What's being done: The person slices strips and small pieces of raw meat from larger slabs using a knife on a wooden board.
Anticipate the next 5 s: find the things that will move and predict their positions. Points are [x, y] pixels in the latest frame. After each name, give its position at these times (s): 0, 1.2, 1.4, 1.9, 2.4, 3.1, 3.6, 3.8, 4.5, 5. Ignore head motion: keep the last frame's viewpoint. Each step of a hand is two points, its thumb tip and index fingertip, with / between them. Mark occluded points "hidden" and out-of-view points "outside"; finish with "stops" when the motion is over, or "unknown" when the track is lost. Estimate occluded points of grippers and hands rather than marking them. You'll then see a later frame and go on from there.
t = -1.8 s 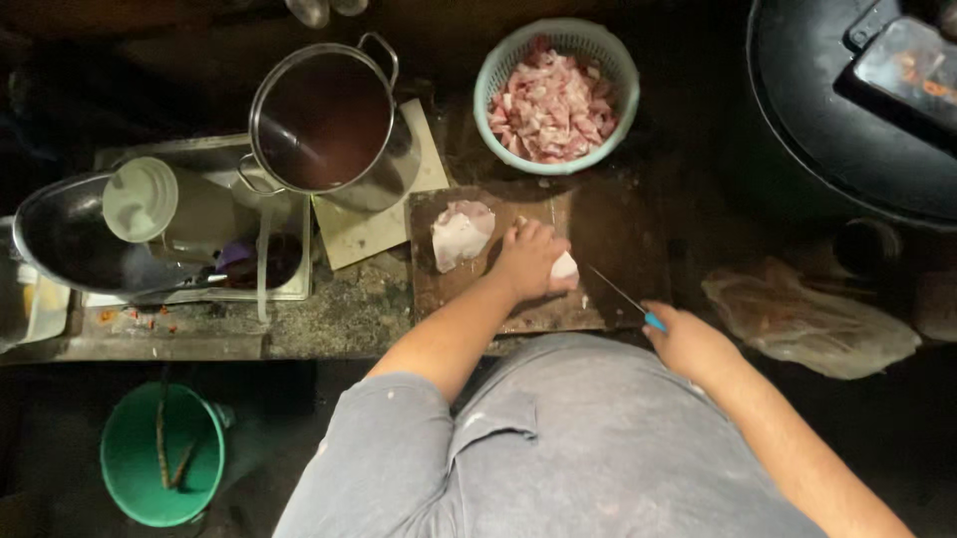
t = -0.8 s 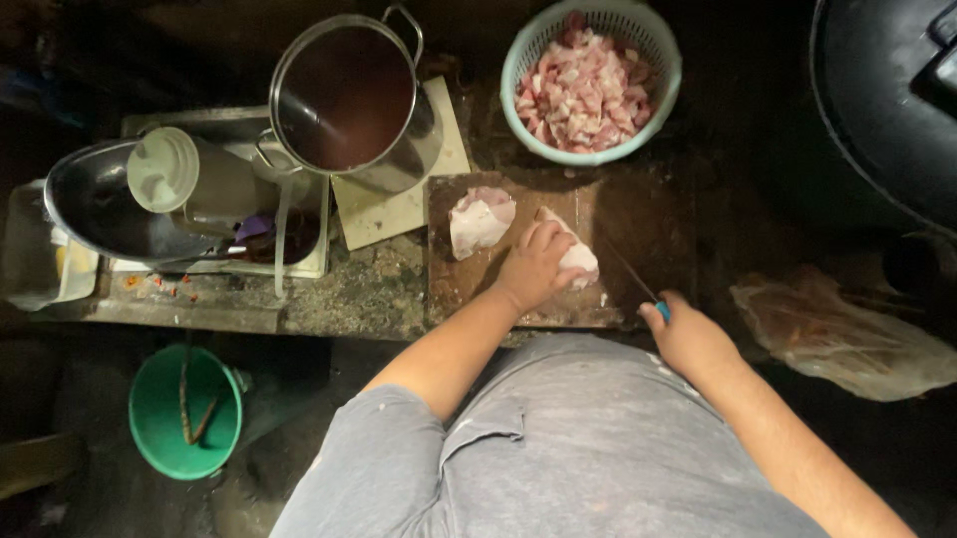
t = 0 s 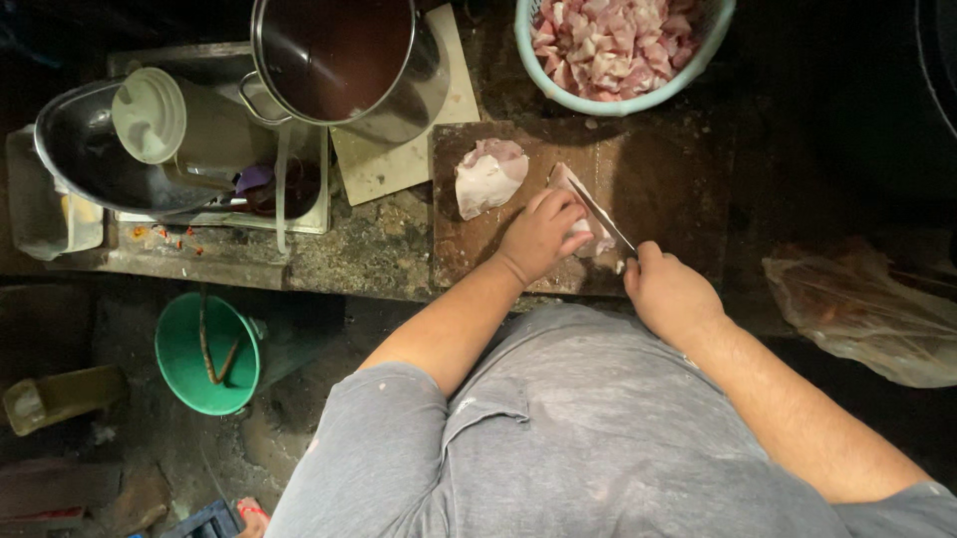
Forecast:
blue-handled knife: [615, 233] [595, 213] [608, 230] [608, 230] [603, 221] [591, 206] [587, 202] [595, 215] [589, 206] [595, 219]
right hand: [631, 266]/[648, 267] [612, 250]/[630, 252] [618, 266]/[636, 266] [619, 260]/[638, 262] [616, 248]/[633, 249] [613, 237]/[625, 239] [600, 235]/[619, 232] [608, 235]/[622, 243] [605, 232]/[622, 246] [614, 243]/[631, 257]

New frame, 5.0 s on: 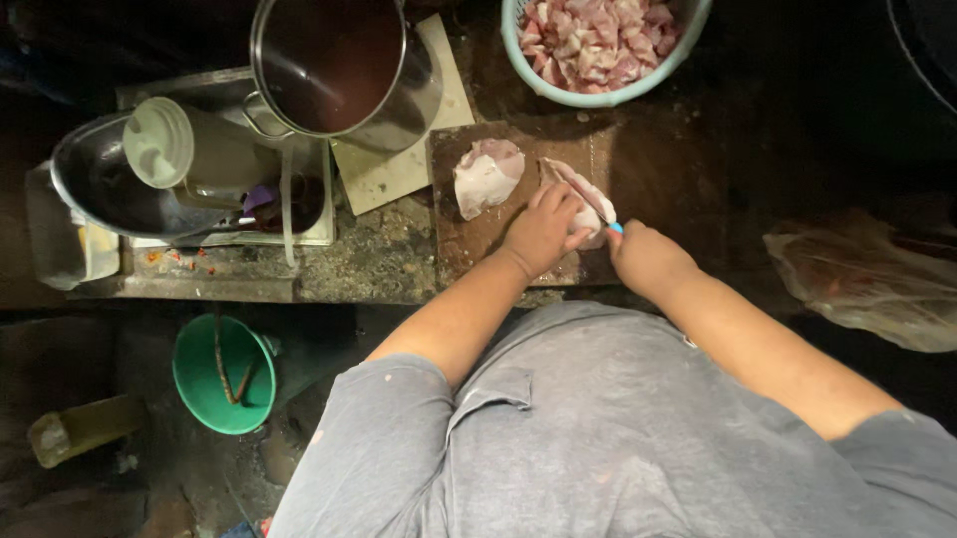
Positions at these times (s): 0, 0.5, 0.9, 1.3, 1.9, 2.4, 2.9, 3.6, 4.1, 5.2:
blue-handled knife: [597, 214] [667, 275] [614, 210] [594, 203] [640, 245] [671, 268] [728, 270] [722, 264] [702, 259] [708, 257]
long meat slab with pale skin: [582, 215] [584, 217] [585, 217] [583, 219] [585, 220] [584, 232] [629, 210] [644, 151] stops
pink meat strip: [585, 187] [585, 187] [585, 187] [585, 187] [585, 187] [585, 187] [585, 187] [612, 196] [583, 210] [585, 215]
left hand: [587, 235]/[579, 209] [584, 236]/[578, 209] [585, 235]/[581, 207] [583, 234]/[579, 208] [587, 242]/[583, 196] [583, 256]/[574, 212] [624, 235]/[626, 187] [595, 187]/[599, 160] [568, 227]/[563, 206] [571, 233]/[568, 216]
right hand: [616, 236]/[635, 250] [701, 308]/[720, 329] [642, 239]/[655, 255] [612, 217]/[630, 233] [670, 275]/[690, 294] [699, 295]/[714, 311] [745, 301]/[763, 315] [740, 294]/[756, 314] [720, 291]/[741, 305] [726, 287]/[731, 269]

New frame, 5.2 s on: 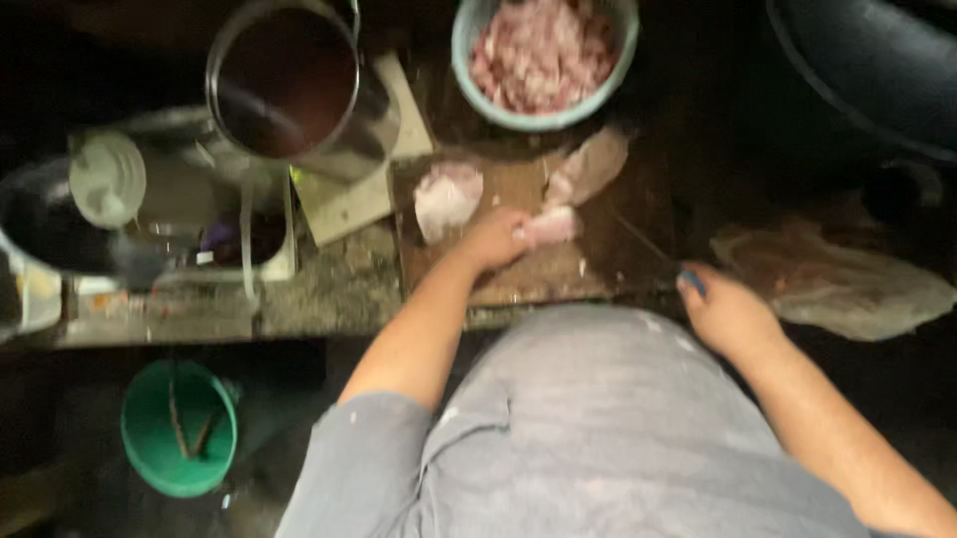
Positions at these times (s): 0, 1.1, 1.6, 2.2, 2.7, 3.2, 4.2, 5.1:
blue-handled knife: [661, 254] [650, 251] [654, 250] [655, 249] [615, 214] [611, 205] [653, 250] [594, 256]
pink meat strip: [546, 229] [550, 223] [550, 221] [550, 218] [548, 216] [545, 233] [518, 224] [537, 206]
left hand: [533, 246]/[530, 231] [537, 238]/[534, 222] [537, 239]/[534, 221] [538, 236]/[535, 219] [538, 240]/[533, 226] [539, 248]/[531, 233] [522, 228]/[513, 219] [520, 238]/[517, 234]
right hand: [680, 280]/[684, 264] [674, 279]/[680, 263] [677, 278]/[683, 261] [679, 276]/[684, 260] [636, 244]/[638, 227] [632, 231]/[633, 210] [673, 273]/[679, 258] [619, 288]/[613, 256]

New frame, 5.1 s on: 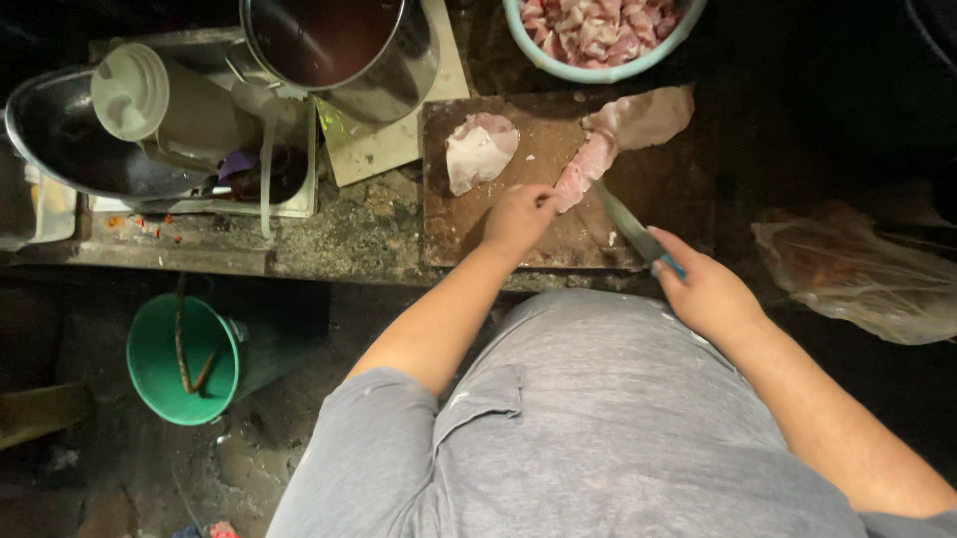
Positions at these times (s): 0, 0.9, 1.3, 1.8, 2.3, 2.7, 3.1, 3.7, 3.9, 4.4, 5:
blue-handled knife: [636, 232] [596, 229] [579, 219] [621, 239] [610, 233] [595, 226] [649, 250] [606, 228] [597, 227] [592, 227] [600, 222]
left hand: [554, 201]/[551, 197] [554, 207]/[551, 207] [554, 206]/[548, 203] [564, 205]/[561, 195] [570, 209]/[565, 209] [565, 202]/[559, 201] [579, 209]/[566, 196] [557, 205]/[548, 202] [557, 207]/[550, 203] [542, 198]/[537, 189] [561, 200]/[552, 199]
right hand: [658, 269]/[656, 234] [627, 267]/[612, 227] [609, 249]/[591, 215] [645, 281]/[637, 232] [638, 277]/[628, 231] [618, 259]/[603, 216] [668, 292]/[663, 245] [636, 270]/[622, 226] [629, 267]/[614, 224] [625, 267]/[607, 228] [633, 265]/[618, 222]

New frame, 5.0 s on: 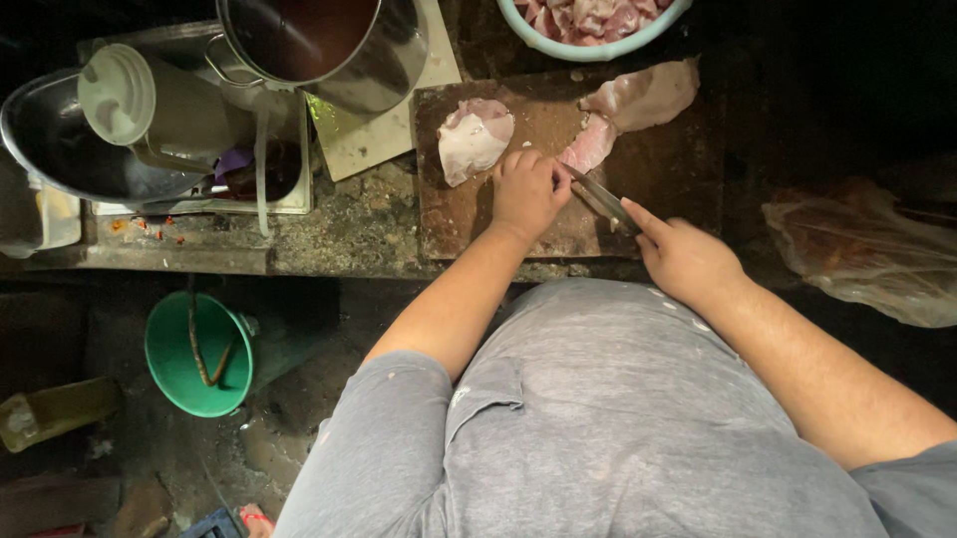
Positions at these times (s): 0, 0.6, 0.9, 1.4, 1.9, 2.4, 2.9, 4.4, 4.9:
blue-handled knife: [606, 202] [604, 203] [644, 221] [627, 216] [592, 184] [643, 223] [628, 197] [648, 225] [647, 212]
handful of small meat pieces: hidden hidden hidden hidden hidden hidden hidden [550, 175] [579, 179]
left hand: [564, 179]/[554, 179] [547, 174]/[543, 168] [569, 180]/[574, 154] [580, 186]/[571, 180] [582, 186]/[573, 183] [580, 185]/[570, 172] [574, 180]/[572, 166] [554, 205]/[551, 150] [574, 187]/[583, 173]
right hand: [641, 245]/[624, 201] [636, 247]/[618, 202] [662, 263]/[653, 213] [650, 257]/[642, 207] [612, 220]/[603, 174] [672, 266]/[660, 218] [661, 244]/[647, 198] [679, 265]/[661, 217] [682, 256]/[666, 208]

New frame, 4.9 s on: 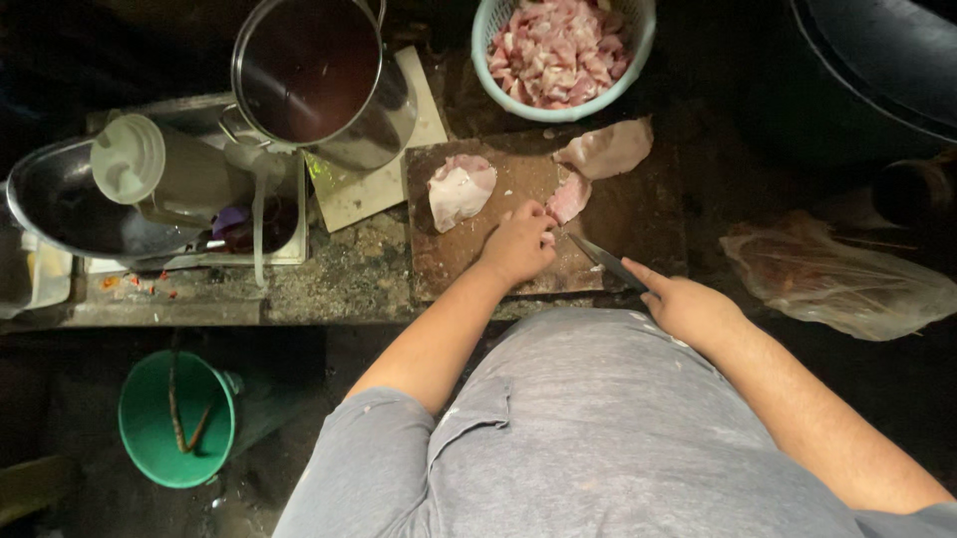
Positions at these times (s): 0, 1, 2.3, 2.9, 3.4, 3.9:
blue-handled knife: [610, 263] [613, 266] [637, 265] stops
pink meat strip: [568, 196] [568, 196] [573, 207] [539, 211] stops
handful of small meat pieces: [547, 236] [526, 205] hidden hidden hidden hidden
left hand: [544, 243]/[551, 231] [532, 202]/[536, 188] [571, 222]/[564, 203] [540, 216]/[534, 205] stops
right hand: [645, 302]/[626, 259] [650, 306]/[631, 261] [666, 304]/[654, 262] [671, 295]/[658, 253] [664, 293]/[651, 251] [663, 296]/[649, 253]

